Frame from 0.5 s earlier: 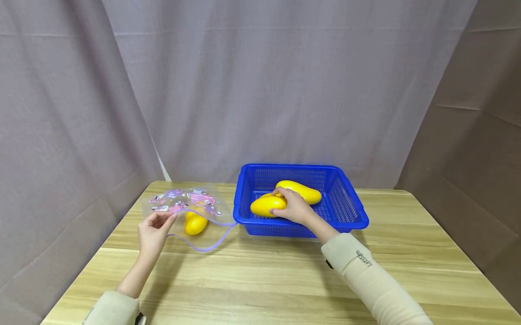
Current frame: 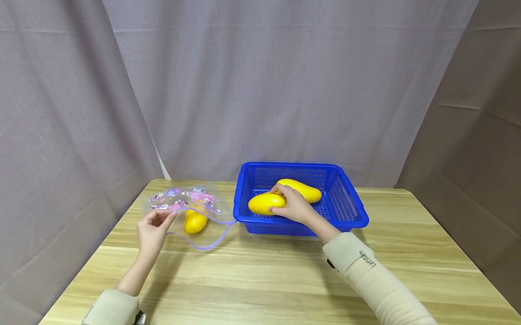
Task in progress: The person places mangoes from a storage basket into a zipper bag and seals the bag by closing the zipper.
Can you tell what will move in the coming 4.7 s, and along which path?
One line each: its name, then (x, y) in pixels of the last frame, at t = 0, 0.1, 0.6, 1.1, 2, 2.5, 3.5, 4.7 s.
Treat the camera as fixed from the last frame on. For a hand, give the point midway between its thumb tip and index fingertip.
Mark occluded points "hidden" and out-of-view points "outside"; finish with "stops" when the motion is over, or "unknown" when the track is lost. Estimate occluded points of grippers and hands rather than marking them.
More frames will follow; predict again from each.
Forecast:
yellow mango: (268, 204) (267, 203) (265, 200) (261, 200) (252, 203) (246, 207) (233, 217) (217, 230)
right hand: (278, 201) (278, 201) (275, 198) (271, 198) (264, 201) (258, 207) (246, 216) (230, 229)

